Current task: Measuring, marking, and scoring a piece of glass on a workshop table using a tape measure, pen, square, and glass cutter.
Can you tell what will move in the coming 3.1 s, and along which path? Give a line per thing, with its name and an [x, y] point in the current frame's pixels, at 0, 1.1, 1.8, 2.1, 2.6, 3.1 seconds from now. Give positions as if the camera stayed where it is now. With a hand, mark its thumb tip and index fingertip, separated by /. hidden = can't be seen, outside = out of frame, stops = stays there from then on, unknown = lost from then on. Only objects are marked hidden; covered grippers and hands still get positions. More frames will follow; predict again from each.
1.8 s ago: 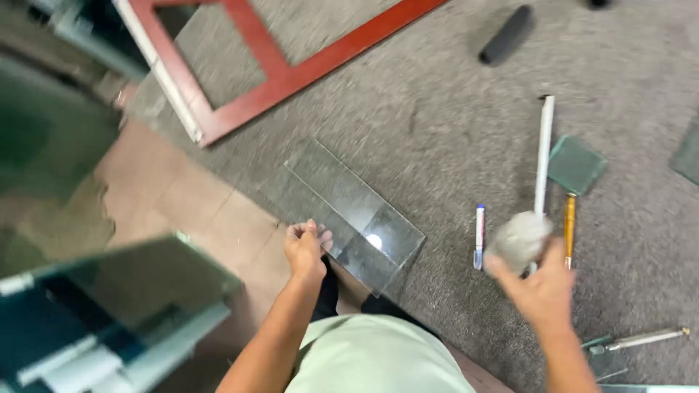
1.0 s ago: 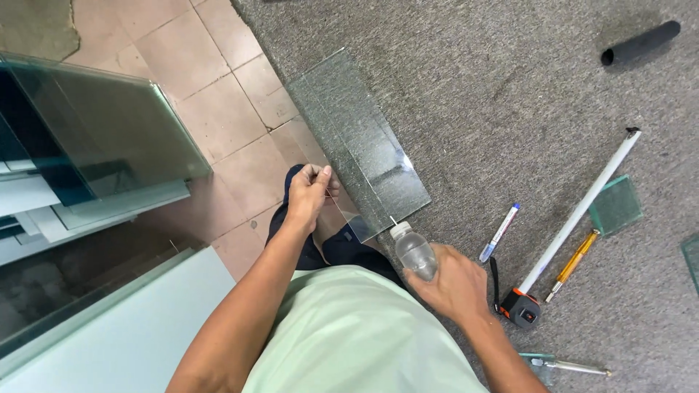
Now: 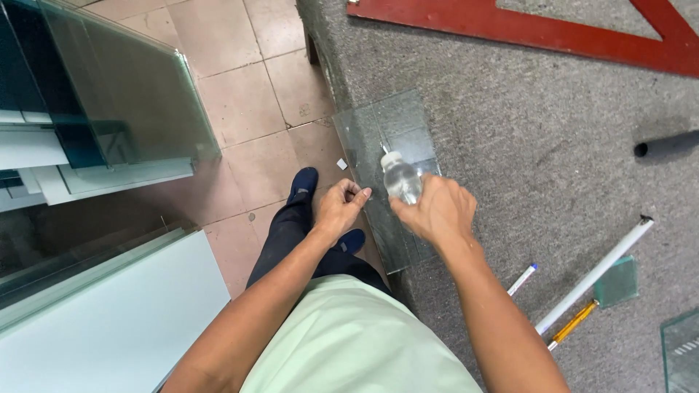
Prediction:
clear plastic squeeze bottle: [401, 179] [574, 205] [566, 209] stops
left hand: [368, 191]/[361, 197] [345, 164]/[363, 186] [338, 159]/[354, 186] [333, 163]/[346, 188] [357, 163]/[354, 181] [368, 170]/[351, 195]
right hand: [394, 198]/[421, 201] [547, 197]/[591, 205] [429, 150]/[456, 134] [425, 148]/[453, 131] stops

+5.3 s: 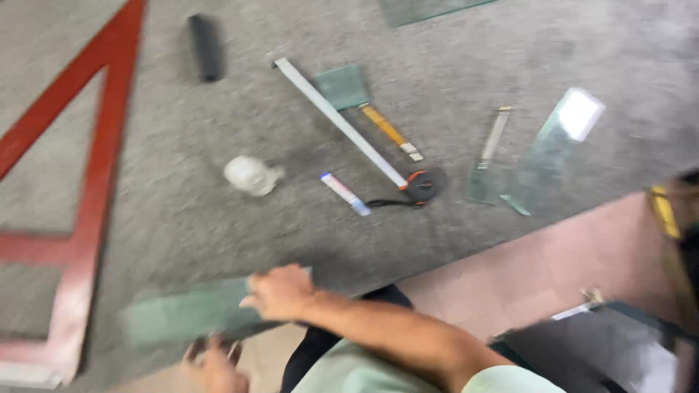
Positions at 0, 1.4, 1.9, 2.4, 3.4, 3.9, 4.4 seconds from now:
clear rectangular glass piece: [208, 311] hidden [240, 310] [230, 307] [241, 289] [249, 281] [243, 283]
clear plastic squeeze bottle: [251, 175] [251, 175] [251, 175] [251, 175] [366, 111] [446, 100] [446, 100]

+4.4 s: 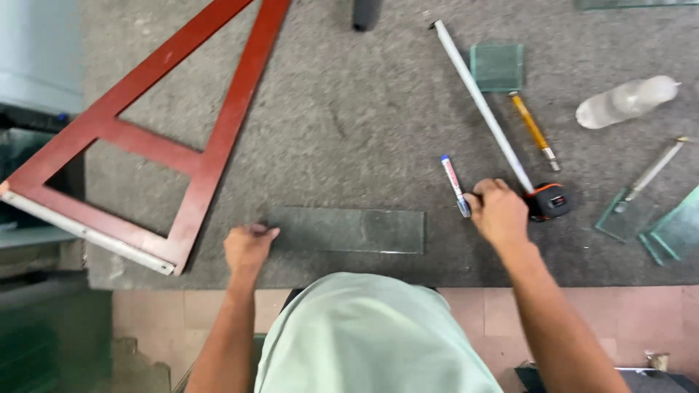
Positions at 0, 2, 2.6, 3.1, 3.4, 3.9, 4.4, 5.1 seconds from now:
orange and black tape measure: [547, 201] hidden [467, 218] stops
white and blue marker pen: [454, 186] hidden [465, 185] [442, 240] [357, 263] [329, 282] [333, 286] [325, 278]
left hand: [273, 230]/[263, 231] [257, 142]/[248, 136] [269, 216]/[265, 211] [271, 214]/[266, 208] [267, 216]/[261, 208] [315, 255]/[320, 242] [250, 231]/[259, 228] [283, 217]/[266, 213]
right hand: [473, 197]/[481, 194] [476, 162]/[491, 134] [459, 233]/[464, 208] [423, 253]/[426, 240] [361, 263]/[353, 259] [330, 271]/[328, 283] [331, 296]/[330, 283] [310, 264]/[306, 251]

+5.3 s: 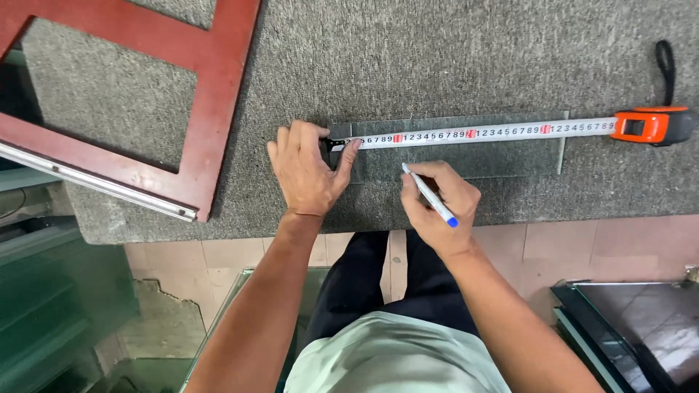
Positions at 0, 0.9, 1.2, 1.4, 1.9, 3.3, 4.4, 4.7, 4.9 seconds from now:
white and blue marker pen: [429, 195] [422, 191] [421, 190] [431, 193] [482, 191] [541, 197] [530, 187] [542, 191] [640, 213]
right hand: [409, 175]/[409, 170] [403, 160]/[401, 159] [404, 160]/[403, 160] [414, 163]/[412, 163] [477, 158]/[473, 158] [549, 163]/[551, 163] [543, 154]/[542, 154] [555, 157]/[559, 157] outside/[694, 149]

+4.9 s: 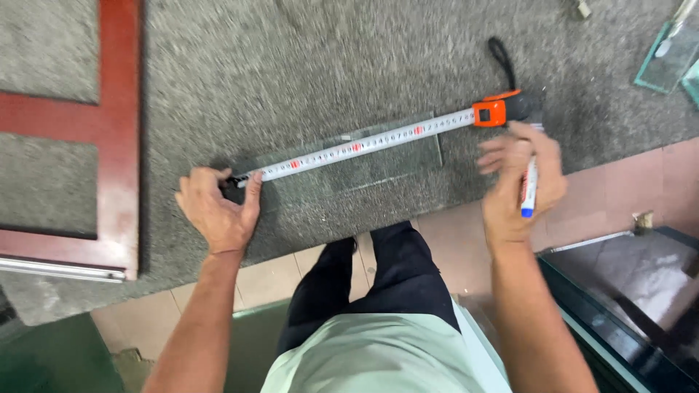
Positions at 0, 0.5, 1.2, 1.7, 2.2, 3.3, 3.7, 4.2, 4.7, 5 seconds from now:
orange and black tape measure: [502, 110] [506, 108] [542, 88] [542, 88] [542, 88] [498, 118] [564, 65] [578, 59] stops
white and blue marker pen: [529, 186] [505, 110] [448, 131] [436, 139] [443, 138] outside stops
large red triangular square: [52, 118] [52, 118] [52, 118] [52, 118] [52, 118] [21, 121] [55, 120] [45, 129] [35, 138] [41, 132]
left hand: [260, 176]/[230, 179] [216, 175]/[201, 163] [410, 119]/[404, 98] [397, 86]/[399, 87] [423, 106]/[422, 110] [144, 296]/[109, 246] [102, 278]/[73, 224] unknown
right hand: [517, 141]/[506, 132] [488, 125]/[526, 72] [502, 97]/[492, 103] [488, 93]/[480, 90] [500, 87]/[492, 84] [492, 132]/[489, 102] [543, 69]/[580, 31] outside outside [530, 20]/outside

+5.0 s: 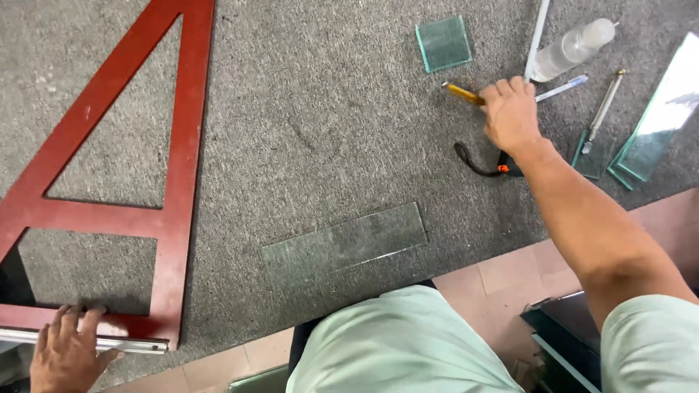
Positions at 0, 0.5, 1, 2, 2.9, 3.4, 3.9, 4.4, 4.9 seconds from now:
large red triangular square: [98, 217] [122, 219] [260, 206] [274, 185] [270, 183] [267, 185] [260, 186] [256, 187] [254, 189]
yellow-handled glass cutter: [466, 95] [436, 182] [412, 199] [395, 240] [400, 243] [464, 250] [450, 251] [442, 239] [412, 238]
left hand: [126, 351]/[100, 304] [168, 358]/[148, 307] [320, 308]/[312, 265] [304, 295]/[294, 249] [308, 292]/[304, 260] [313, 288]/[287, 241] [314, 290]/[285, 259] stops
right hand: [484, 126]/[485, 94] [427, 203]/[436, 205] [409, 219]/[415, 217] [384, 254]/[385, 267] [386, 254]/[387, 267] [436, 240]/[424, 246] [416, 242]/[413, 237] [411, 224]/[407, 230] [385, 228]/[390, 229]

